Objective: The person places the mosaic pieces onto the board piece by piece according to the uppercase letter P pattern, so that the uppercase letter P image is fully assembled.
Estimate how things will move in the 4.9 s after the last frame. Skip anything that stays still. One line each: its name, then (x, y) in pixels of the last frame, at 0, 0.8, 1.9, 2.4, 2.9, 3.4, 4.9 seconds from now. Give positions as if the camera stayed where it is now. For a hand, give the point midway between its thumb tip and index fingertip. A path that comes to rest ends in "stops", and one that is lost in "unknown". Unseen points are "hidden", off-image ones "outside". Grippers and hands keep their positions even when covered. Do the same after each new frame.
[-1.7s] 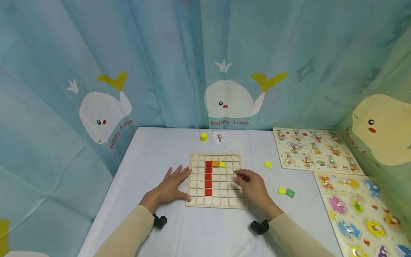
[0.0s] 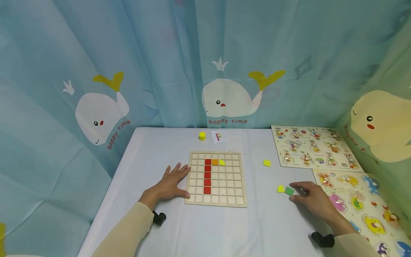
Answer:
green square tile: (289, 191) (292, 187) (291, 183) (271, 177) (242, 172) (221, 172) (215, 175)
right hand: (298, 191) (302, 187) (300, 185) (281, 177) (252, 172) (231, 173) (223, 175)

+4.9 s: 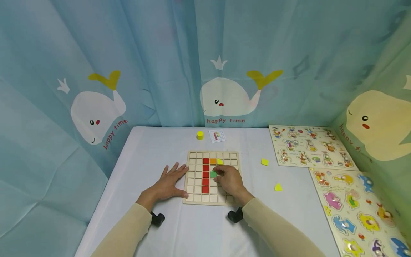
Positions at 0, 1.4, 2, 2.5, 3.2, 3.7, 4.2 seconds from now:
yellow trapezoid tile: (278, 188) (278, 188) (278, 188) (278, 188) (279, 188) (272, 189) (268, 189)
right hand: (222, 175) (236, 165) (273, 172) (289, 185) (288, 188) (283, 192) (280, 189)

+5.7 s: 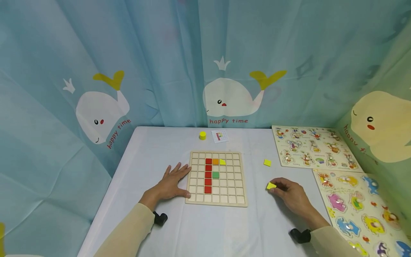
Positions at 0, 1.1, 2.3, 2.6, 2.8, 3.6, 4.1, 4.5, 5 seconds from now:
yellow trapezoid tile: (271, 186) (255, 176) (224, 174) stops
right hand: (278, 188) (263, 175) (231, 174) (231, 174) (231, 174) (231, 171) (237, 166) (259, 159) (274, 162)

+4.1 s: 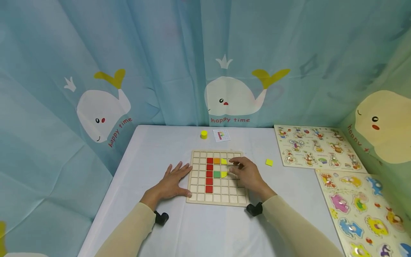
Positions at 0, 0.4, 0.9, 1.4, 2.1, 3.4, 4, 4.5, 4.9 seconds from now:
yellow square tile: (270, 163) (269, 163) (268, 162) (268, 163) (265, 166) (263, 163) (253, 161) (236, 160) (227, 164)
right hand: (238, 165) (261, 158) (276, 162) (277, 163) (275, 166) (272, 164) (263, 161) (246, 160) (236, 164)

